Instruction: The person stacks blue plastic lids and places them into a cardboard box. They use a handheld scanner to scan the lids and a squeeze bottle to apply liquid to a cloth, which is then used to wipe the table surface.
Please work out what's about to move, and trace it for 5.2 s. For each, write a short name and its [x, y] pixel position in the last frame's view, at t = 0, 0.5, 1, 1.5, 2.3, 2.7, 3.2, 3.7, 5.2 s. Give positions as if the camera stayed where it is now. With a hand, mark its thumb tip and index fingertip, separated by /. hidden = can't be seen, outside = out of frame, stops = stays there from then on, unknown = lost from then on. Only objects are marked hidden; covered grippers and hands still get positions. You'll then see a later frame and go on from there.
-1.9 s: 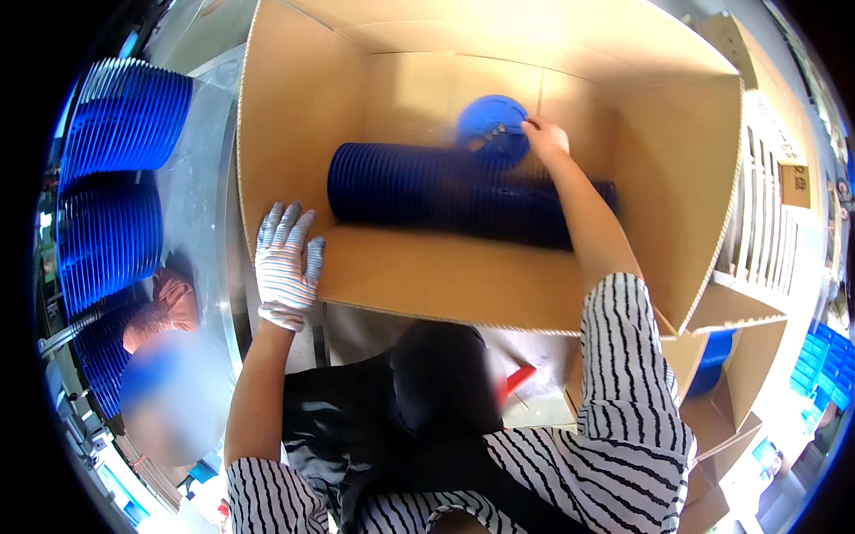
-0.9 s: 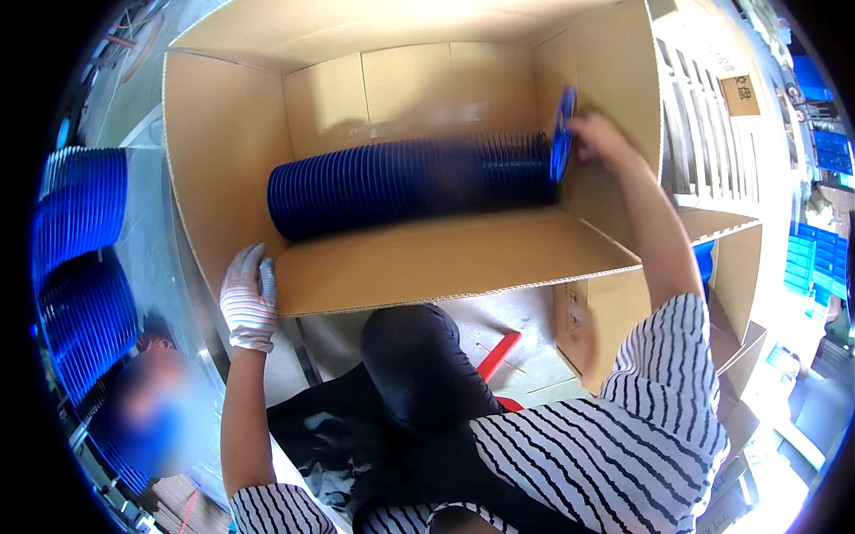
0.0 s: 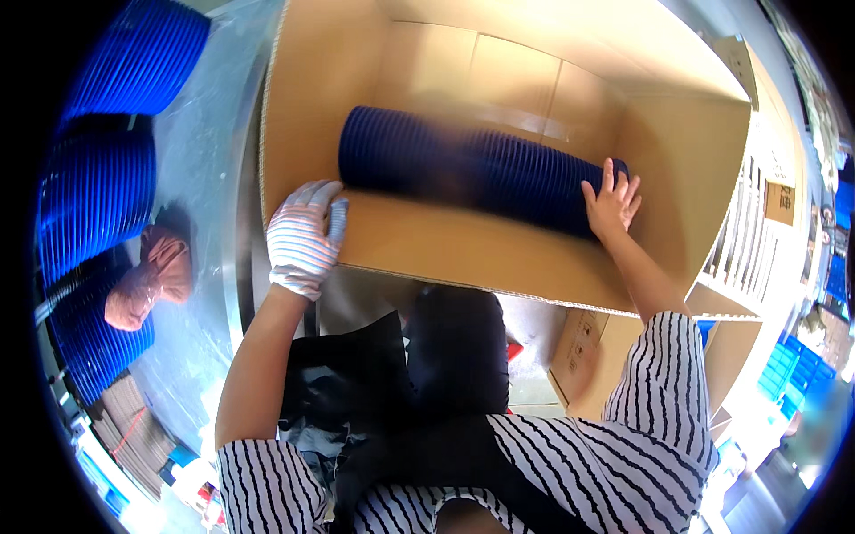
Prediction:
large open cardboard box: [494, 147] [492, 150] [503, 148] [495, 136] [526, 157] [568, 163] [570, 171] stops
cardboard box filled with blue lids: [681, 347] [681, 347] [681, 347] [681, 347] [681, 347] [672, 381] [673, 394] [675, 395] [659, 369]
blue plastic lid: [616, 194] [620, 208] [622, 215] [622, 215] hidden hidden hidden hidden hidden
left hand: [339, 202]/[335, 185] [340, 201]/[335, 185] [342, 200]/[338, 186] [353, 218]/[344, 205] [346, 202]/[337, 196] [328, 192]/[325, 170] [326, 289]/[323, 267] [336, 315]/[338, 297] [334, 357]/[335, 341]
right hand: [578, 184]/[604, 159] [614, 187]/[632, 200] [434, 196]/[419, 164] [408, 191]/[391, 156] [539, 262]/[561, 220] [640, 392]/[664, 382] [609, 402]/[619, 400] [607, 408]/[617, 405] [634, 324]/[634, 321]

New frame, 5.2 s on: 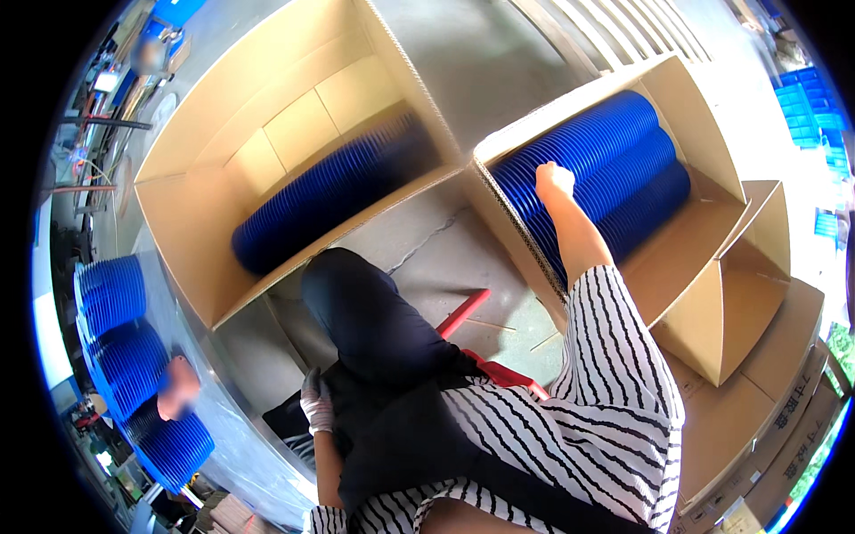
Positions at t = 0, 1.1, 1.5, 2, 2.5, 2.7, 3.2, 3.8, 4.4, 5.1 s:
blue plastic lid: hidden hidden hidden [602, 137] [229, 306] [291, 442] [312, 458] [315, 461] [318, 508] [318, 508]
black handheld scanner: hidden hidden hidden hidden hidden outside outside outside outside [302, 500]
left hand: [321, 381]/[317, 369] [324, 391]/[321, 381] [324, 391]/[320, 381] [333, 379]/[329, 368] [271, 451]/[259, 420] [310, 524]/[299, 493] outside outside [338, 530]/[331, 519] [343, 509]/[344, 522]
right hand: [546, 183]/[546, 181] [545, 180]/[550, 178] [541, 181]/[545, 179] [640, 150]/[645, 143] [260, 287]/[240, 269] [275, 423]/[276, 420] [291, 447]/[292, 444] [284, 447]/[287, 444] [343, 533]/[315, 518] [323, 485]/[298, 486]

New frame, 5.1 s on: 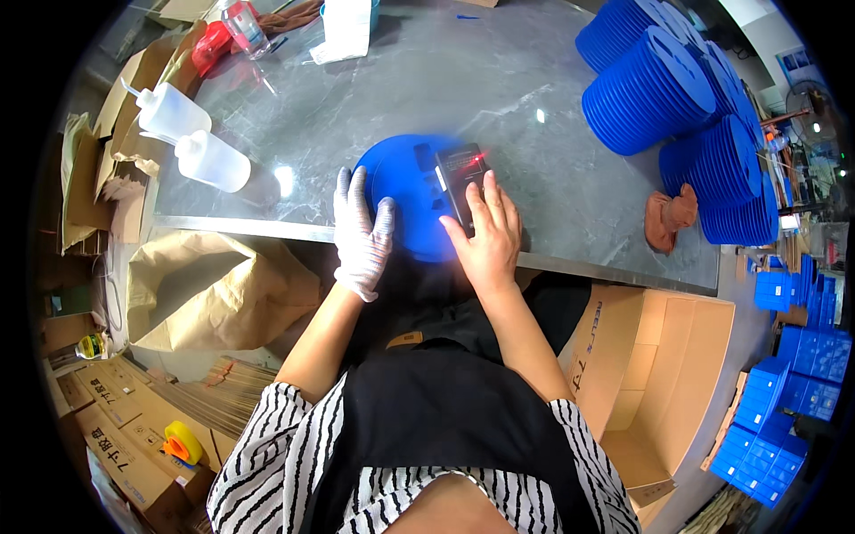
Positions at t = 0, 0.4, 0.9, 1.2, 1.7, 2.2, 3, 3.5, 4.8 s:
black handheld scanner: [464, 184] [463, 185] [511, 178] [556, 183] [639, 118] [689, 65] [691, 68] [689, 58] [761, 140]
left hand: [389, 201]/[361, 170] [387, 203]/[360, 171] [384, 203]/[345, 170] [383, 202]/[345, 171] [365, 205]/[340, 172] [358, 211]/[337, 178] [360, 210]/[340, 179] [366, 209]/[345, 176] [363, 201]/[339, 173]
right hand: [446, 220]/[473, 187] [449, 221]/[473, 189] [493, 209]/[524, 178] [563, 199]/[567, 184] [628, 150]/[657, 138] [675, 73]/[691, 75] [678, 74]/[693, 77] [676, 67]/[695, 62] [747, 140]/[765, 147]

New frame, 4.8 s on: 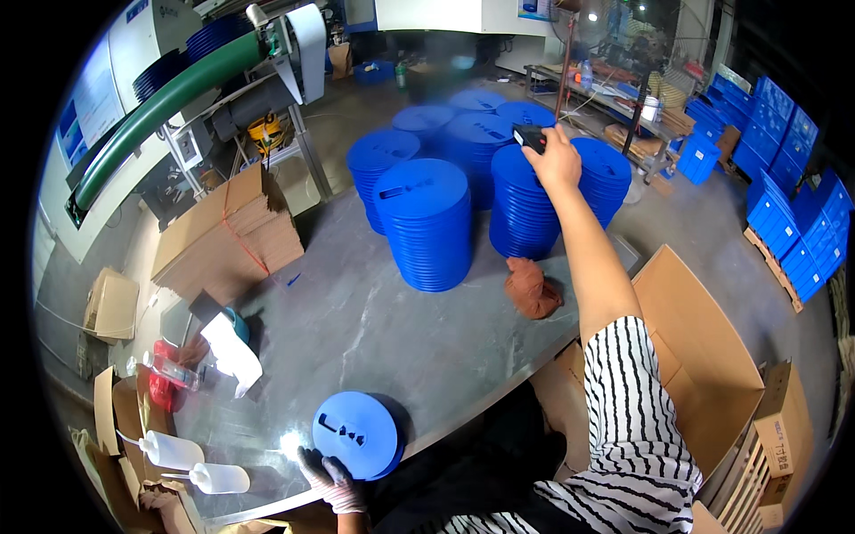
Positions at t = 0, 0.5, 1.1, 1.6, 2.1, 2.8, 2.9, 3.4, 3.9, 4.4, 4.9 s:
blue plastic lid: [355, 435] [355, 435] [355, 435] [355, 435] [355, 435] [355, 435] [355, 435] [354, 436] [357, 437] [369, 451] [385, 447]
small stack of blue lids: [359, 439] [359, 439] [359, 439] [359, 439] [359, 439] [359, 439] [359, 439] [359, 439] [355, 434] [363, 443] [381, 441]
black handheld scanner: [530, 139] [537, 159] [546, 152] [418, 358] [316, 424] [225, 504] stops
left hand: [325, 458]/[300, 448] [316, 461]/[295, 450] [325, 456]/[303, 445] [328, 457]/[302, 444] [322, 467]/[301, 452] [218, 506]/[226, 500] [215, 505]/[222, 501] [340, 474]/[315, 466] [349, 462]/[327, 450] [345, 464]/[335, 445] [366, 464]/[347, 444]
right hand: [523, 154]/[541, 135] [532, 173]/[546, 160] [545, 158]/[557, 145] [443, 346]/[412, 359] [326, 436]/[317, 411] [407, 404]/[400, 384] [411, 405]/[405, 386] [396, 416]/[399, 397] [402, 415]/[397, 397] [409, 412]/[408, 387] [419, 394]/[436, 397]

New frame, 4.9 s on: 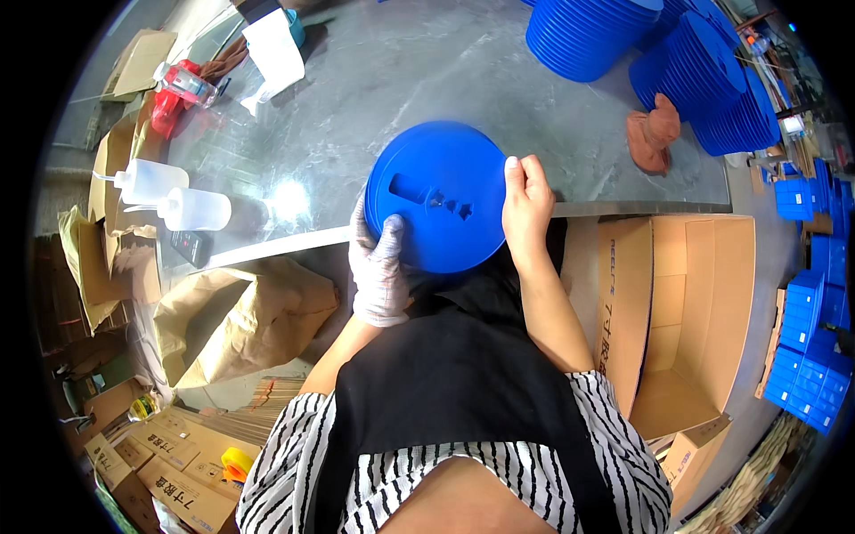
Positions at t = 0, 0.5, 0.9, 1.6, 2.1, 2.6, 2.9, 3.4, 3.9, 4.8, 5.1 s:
blue plastic lid: [440, 200] [454, 197] [624, 179] hidden hidden hidden hidden hidden hidden hidden hidden
small stack of blue lids: [437, 191] [446, 195] [435, 177] [432, 189] [469, 176] [555, 185] [555, 193] [552, 200] [554, 198] [558, 194] [595, 234]
blue plastic lid: hidden hidden hidden [476, 190] [557, 234] [694, 273] [666, 241] [653, 235] [636, 220] [685, 260] [669, 265]
left hand: [397, 216]/[377, 186] [390, 212]/[401, 186] [379, 198]/[389, 178] [357, 188]/[386, 173] [409, 151]/[434, 145] [527, 135]/[525, 142] [536, 139]/[530, 148] [535, 143]/[530, 151] [534, 143]/[531, 153] [533, 143]/[532, 156] [577, 182]/[573, 191]
right hand: [498, 160]/[510, 175] [534, 165]/[527, 178] [641, 194]/[621, 177] [503, 185]/[504, 171] [539, 233]/[535, 210] [692, 294]/[693, 287] [663, 252]/[666, 257] [653, 247]/[657, 254] [642, 210]/[655, 226] [684, 290]/[688, 283] [644, 298]/[656, 282]

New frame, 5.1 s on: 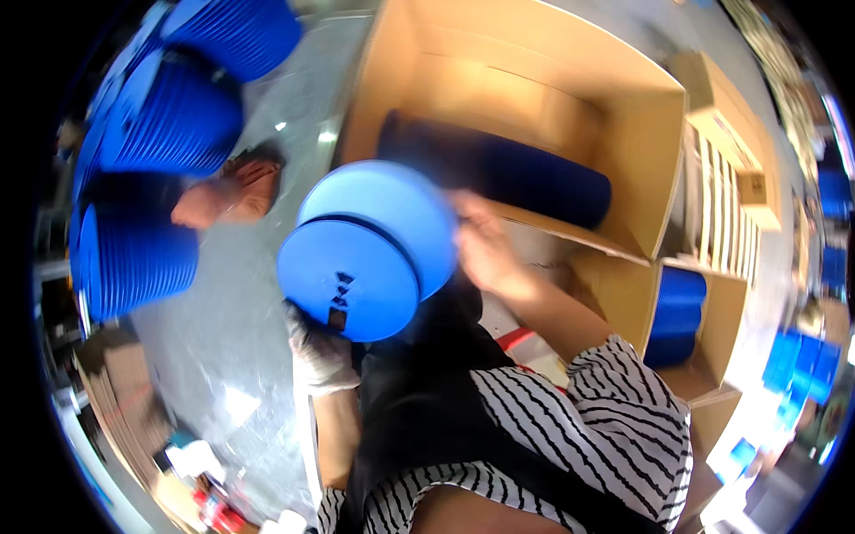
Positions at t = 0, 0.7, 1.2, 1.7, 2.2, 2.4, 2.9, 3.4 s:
small stack of blue lids: [349, 278] [399, 302] [403, 300] [416, 265] [434, 259] [446, 265] [451, 271] [455, 271]
blue plastic lid: [385, 220] [595, 203] [604, 200] [620, 193] [620, 193] hidden hidden hidden
blue plastic lid: hidden hidden hidden hidden [512, 237] [612, 167] [602, 201] [597, 203]
left hand: [285, 302]/[307, 278] [347, 298]/[354, 288] [354, 294]/[365, 286] [361, 254]/[382, 243] [380, 250]/[399, 235] [398, 250]/[413, 240] [404, 248]/[419, 242] [412, 242]/[423, 244]
right hand: [449, 226]/[434, 199] [580, 183]/[597, 182] unknown

